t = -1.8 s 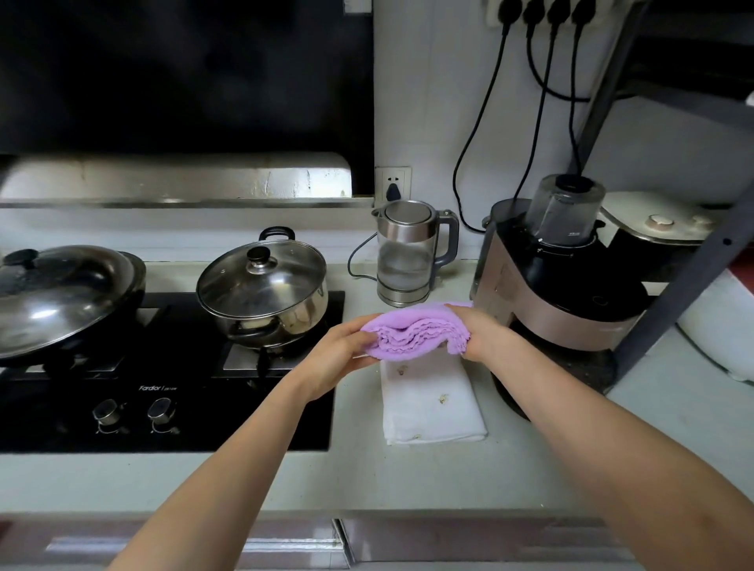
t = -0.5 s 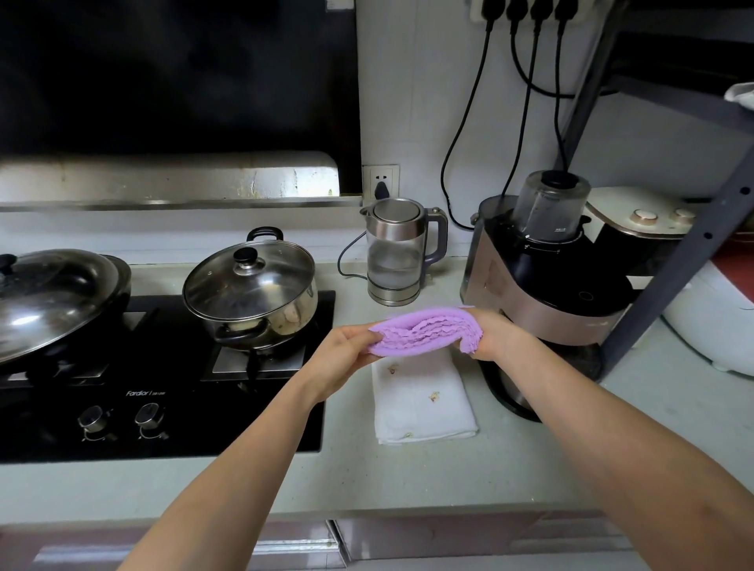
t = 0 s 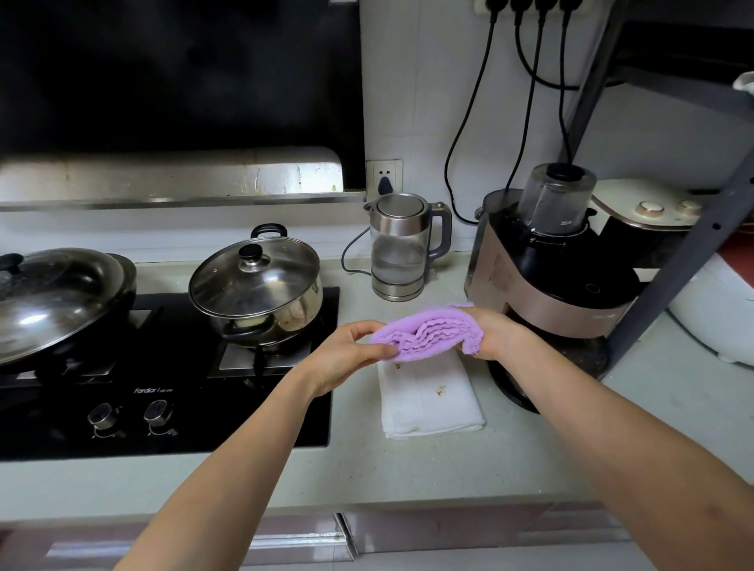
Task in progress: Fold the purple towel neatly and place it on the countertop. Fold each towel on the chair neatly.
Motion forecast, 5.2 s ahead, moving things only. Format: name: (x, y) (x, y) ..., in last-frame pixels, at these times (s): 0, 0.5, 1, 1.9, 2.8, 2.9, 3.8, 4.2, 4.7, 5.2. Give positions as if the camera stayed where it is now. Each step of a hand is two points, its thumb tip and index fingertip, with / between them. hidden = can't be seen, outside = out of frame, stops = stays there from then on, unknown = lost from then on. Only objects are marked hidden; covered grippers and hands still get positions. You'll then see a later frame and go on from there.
purple towel: (426, 332) (425, 343) (430, 335) (426, 368) (427, 377) (426, 376) (423, 378) (423, 378) hidden hidden
left hand: (395, 353)/(397, 340) (369, 353)/(376, 348) (363, 353)/(375, 345) (388, 342)/(385, 322) (399, 358)/(386, 337) (406, 351)/(394, 333) (430, 369)/(423, 369) (574, 547)/(569, 541) unknown
right hand: (457, 321)/(459, 321) (444, 322)/(451, 327) (456, 323)/(469, 323) (462, 357)/(448, 335) (458, 356)/(457, 331) (439, 351)/(441, 330) (457, 385)/(451, 378) outside unknown

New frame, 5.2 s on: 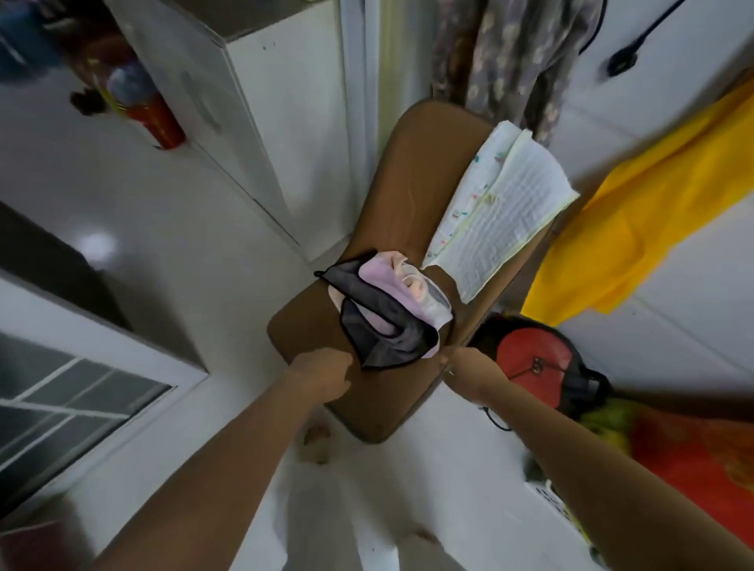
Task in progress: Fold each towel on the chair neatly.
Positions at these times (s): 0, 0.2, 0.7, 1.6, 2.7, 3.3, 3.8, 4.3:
gray and pink towel with black trim: (383, 311) (383, 311) (380, 306) (396, 284) (238, 379) (346, 291) (383, 272) (385, 301)
left hand: (350, 378)/(346, 363) (336, 334)/(338, 329) (342, 327)/(354, 324) (377, 255)/(367, 249) (182, 229)/(180, 233) (340, 179)/(342, 190) (373, 212)/(373, 223) (328, 313)/(334, 314)
right hand: (446, 366)/(444, 364) (402, 358)/(404, 341) (372, 378)/(366, 360) (463, 270)/(463, 263) (289, 289)/(292, 328) (451, 241)/(448, 237) (452, 261)/(451, 258) (394, 363)/(396, 345)

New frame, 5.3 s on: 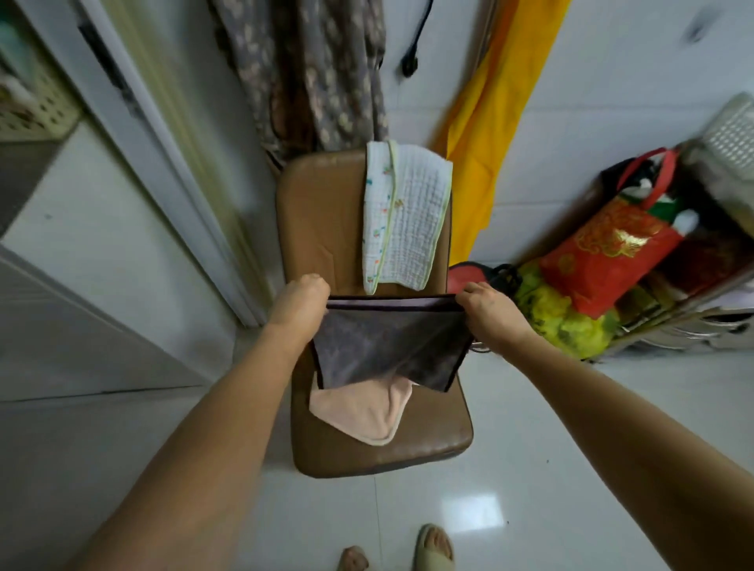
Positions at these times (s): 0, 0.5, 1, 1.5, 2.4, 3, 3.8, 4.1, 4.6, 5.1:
gray and pink towel with black trim: (386, 344) (389, 345) (391, 382) (412, 412) (387, 384) (382, 394) (380, 389) stops
left hand: (320, 303)/(314, 299) (283, 323)/(302, 328) (272, 320)/(302, 310) (324, 395)/(333, 388) (351, 418)/(353, 417) (346, 386)/(343, 387) (344, 365)/(340, 362) (356, 363)/(355, 349) (361, 374)/(346, 357) (324, 375)/(325, 381)
right hand: (473, 318)/(462, 307) (498, 304)/(482, 301) (485, 323)/(488, 327) (489, 390)/(484, 378) (449, 401)/(440, 399) (410, 377)/(411, 376) (404, 354)/(407, 351) (385, 367)/(384, 350) (398, 363)/(401, 344) (380, 384)/(380, 364)

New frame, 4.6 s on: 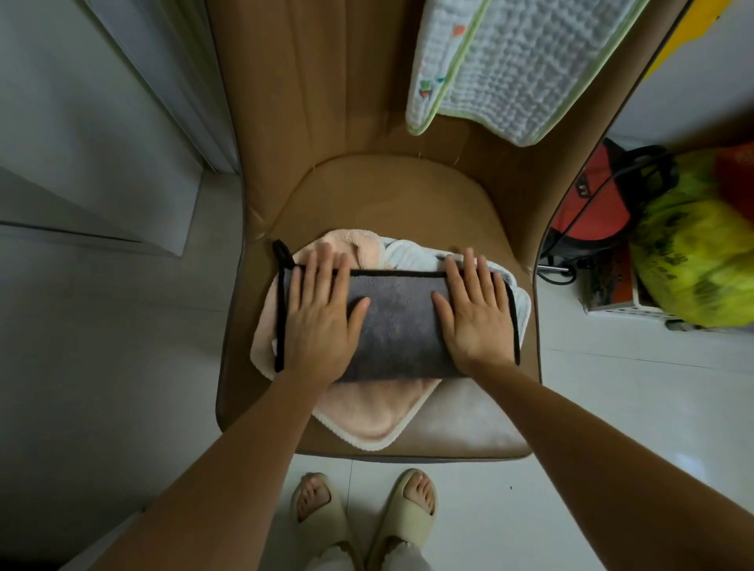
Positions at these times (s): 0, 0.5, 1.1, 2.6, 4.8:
gray and pink towel with black trim: (398, 325) (388, 327) (434, 326) (434, 362) (387, 357)
left hand: (363, 295)/(341, 255) (289, 284)/(296, 291) (367, 287)/(361, 289) (412, 341)/(380, 305) (322, 292)/(313, 312)
right hand: (438, 291)/(452, 254) (396, 321)/(403, 283) (499, 306)/(516, 291) (455, 443)/(387, 384) (482, 337)/(408, 316)

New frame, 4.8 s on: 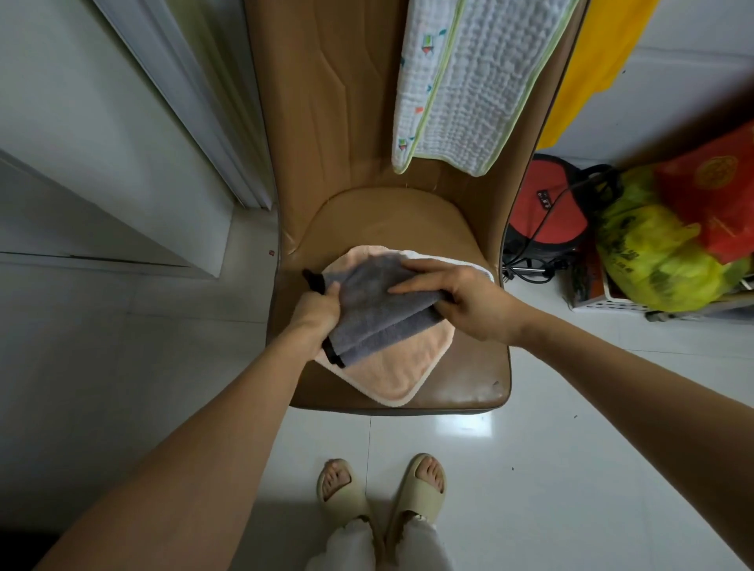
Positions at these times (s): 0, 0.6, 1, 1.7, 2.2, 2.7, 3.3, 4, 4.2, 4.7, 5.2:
gray and pink towel with black trim: (379, 308) (396, 265) (413, 215) stops
peach towel with white trim: (395, 365) (395, 365) (395, 365) (395, 365) (386, 313) (388, 352) (389, 361) (391, 373) (389, 360) (387, 327) (395, 322)
left hand: (339, 283)/(332, 300) (363, 229)/(357, 237) (382, 196)/(377, 201) (397, 224)/(387, 196) (345, 310)/(342, 281) (368, 345)/(363, 342) (370, 317)/(363, 301) (342, 423)/(330, 433) (344, 382)/(345, 392) (348, 282)/(345, 285) (393, 328)/(394, 320)
right hand: (436, 295)/(391, 285) (417, 240)/(418, 250) (428, 206)/(450, 187) (411, 227)/(419, 200) (425, 303)/(428, 281) (421, 364)/(430, 366) (437, 307)/(462, 321) (448, 423)/(425, 419) (446, 380)/(439, 378) (447, 312)/(452, 325) (456, 325)/(454, 342)

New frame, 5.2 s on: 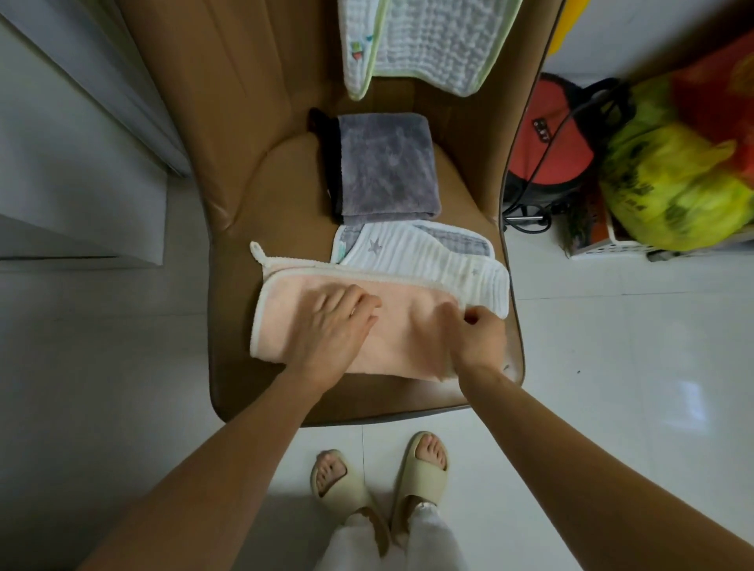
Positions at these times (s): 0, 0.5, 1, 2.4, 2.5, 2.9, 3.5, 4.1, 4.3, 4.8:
peach towel with white trim: (371, 321) (382, 314) (373, 318) (310, 327) (308, 330) (295, 336) (267, 279) (264, 277) (266, 283) (269, 281)
left hand: (372, 316)/(373, 304) (398, 335)/(398, 286) (315, 289)/(291, 263) (280, 310)/(275, 285) (273, 315)/(271, 288) (263, 316)/(254, 288) (227, 277)/(245, 288) (216, 263)/(223, 268) (226, 269)/(223, 261) (266, 290)/(251, 252)
right hand: (453, 303)/(453, 325) (476, 280)/(475, 287) (457, 284)/(466, 300) (383, 302)/(342, 269) (380, 309)/(342, 292) (336, 327)/(339, 321) (280, 241)/(287, 224) (329, 304)/(283, 269) (302, 313)/(282, 269) (284, 280)/(286, 238)

